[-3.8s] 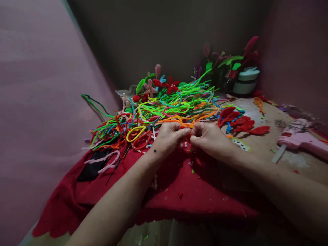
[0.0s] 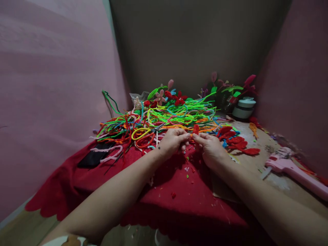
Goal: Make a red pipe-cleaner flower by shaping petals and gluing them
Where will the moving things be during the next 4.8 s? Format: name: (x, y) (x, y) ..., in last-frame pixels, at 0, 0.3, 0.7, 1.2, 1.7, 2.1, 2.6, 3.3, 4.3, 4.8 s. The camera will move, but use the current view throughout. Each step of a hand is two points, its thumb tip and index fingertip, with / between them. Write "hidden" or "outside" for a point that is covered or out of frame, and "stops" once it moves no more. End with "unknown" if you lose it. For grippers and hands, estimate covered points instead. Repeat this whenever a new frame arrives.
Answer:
left hand: (192, 135)/(189, 141) (189, 132)/(189, 139) (195, 144)/(190, 147) (193, 143)/(188, 143) (189, 136)/(190, 138) (190, 136)/(190, 140) (187, 138)/(190, 140) (185, 138)/(188, 140) (180, 133)/(182, 135) (187, 137)/(190, 137)

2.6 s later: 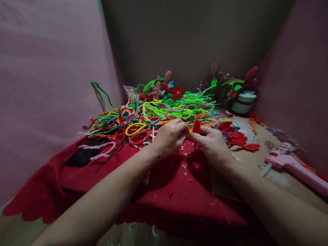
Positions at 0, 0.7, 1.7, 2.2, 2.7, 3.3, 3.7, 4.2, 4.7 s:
red pipe-cleaner petal: (196, 128) (197, 127) (197, 128) (199, 126) (199, 126) (192, 126) (188, 128) (186, 128) (186, 134)
left hand: (186, 133)/(188, 136) (183, 134)/(187, 136) (177, 129)/(180, 130) (186, 133)/(189, 133) (187, 131)/(186, 136) (186, 132)/(185, 136) (189, 130)/(189, 129) (191, 130)/(191, 129) (189, 131)/(190, 132)
right hand: (190, 133)/(190, 136) (190, 132)/(192, 137) (193, 134)/(194, 139) (192, 131)/(195, 138) (191, 131)/(194, 137) (191, 132)/(191, 136) (186, 137)/(190, 145) (186, 136)/(192, 146) (185, 140)/(193, 149)

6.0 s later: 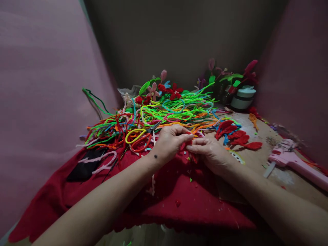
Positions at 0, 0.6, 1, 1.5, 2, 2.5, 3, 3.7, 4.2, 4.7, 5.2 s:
red pipe-cleaner petal: hidden (194, 136) (200, 131) (202, 132) (199, 134) (200, 139) (200, 139) (201, 140) (203, 136) (200, 140) (196, 139)
left hand: (195, 137)/(193, 141) (186, 142)/(182, 150) (188, 134)/(187, 144) (195, 142)/(190, 146) (191, 143)/(189, 148) (191, 144)/(188, 140) (188, 148)/(192, 149) (187, 146)/(187, 149) (184, 135)/(185, 141) (189, 143)/(189, 156) (187, 147)/(183, 157)
right hand: (187, 149)/(195, 155) (188, 141)/(193, 148) (192, 136)/(199, 143) (195, 133)/(197, 137) (192, 136)/(193, 143) (188, 141)/(189, 145) (189, 142)/(194, 147) (190, 143)/(193, 148) (191, 141)/(196, 146) (188, 145)/(189, 147) (188, 141)/(189, 146)

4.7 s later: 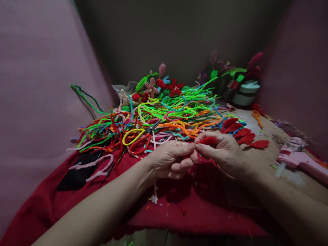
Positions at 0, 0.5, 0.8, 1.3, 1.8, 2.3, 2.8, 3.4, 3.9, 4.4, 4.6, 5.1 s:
red pipe-cleaner petal: (207, 141) (200, 140) (197, 141) (199, 138) (206, 118) (230, 112) (228, 121) stops
bunch of orange pipe cleaners: (184, 130) (184, 130) (184, 130) (184, 130) (184, 130) (184, 130) (184, 130) (184, 130) (184, 130) (187, 137) (187, 138) (190, 126)
left hand: (195, 145)/(196, 160) (192, 149)/(187, 160) (196, 150)/(194, 158) (195, 146)/(191, 154) (209, 128)/(201, 136) (236, 121)/(229, 124) (229, 123)/(226, 126) (210, 154)/(210, 156) (180, 132)/(178, 124) (173, 135)/(172, 133) (172, 134)/(171, 132) (169, 124)/(168, 129)
right hand: (194, 147)/(195, 149) (194, 142)/(194, 148) (195, 138)/(197, 151) (196, 135)/(193, 138) (179, 207)/(188, 209) (181, 229)/(180, 234) (176, 229)/(170, 232) (170, 219)/(176, 220) (167, 205)/(178, 208) stops

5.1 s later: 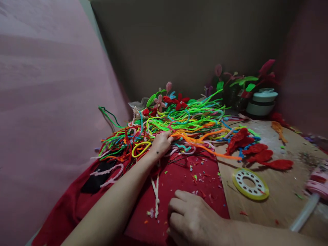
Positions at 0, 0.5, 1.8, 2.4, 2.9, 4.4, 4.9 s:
long red pipe cleaner: hidden hidden hidden (174, 130) (174, 55) (165, 146) (164, 144)
bunch of orange pipe cleaners: (194, 140) (193, 128) (184, 122) (182, 135) (185, 137) stops
left hand: (174, 137)/(174, 141) (174, 134)/(171, 143) (170, 134)/(170, 139) (173, 138)/(175, 136) (171, 138)/(174, 140) (147, 119)/(150, 117) (145, 120)/(148, 118)
right hand: (167, 224)/(177, 227) (167, 222)/(176, 228) (179, 136)/(180, 138) (174, 133)/(175, 136) (200, 86)/(201, 87) (187, 163)/(187, 170) (190, 163)/(195, 171)

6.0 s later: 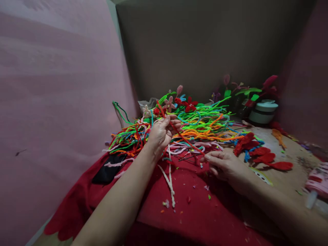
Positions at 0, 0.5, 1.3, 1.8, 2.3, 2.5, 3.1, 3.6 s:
long red pipe cleaner: (180, 134) (183, 132) (183, 118) (190, 124) (192, 126) (192, 126) (191, 124) (188, 129)
red-handled scissors: (165, 140) (165, 140) (165, 140) (162, 138) (168, 134) (160, 122) (190, 148) (189, 150)
left hand: (170, 116)/(175, 118) (179, 119)/(184, 122) (164, 131)/(163, 133) (155, 144)/(156, 142) (162, 140)/(161, 137) (167, 135)/(161, 131) (180, 153)/(181, 152) (181, 155)/(182, 155)
right hand: (203, 155)/(202, 163) (206, 153)/(206, 159) (212, 151)/(211, 149) stops

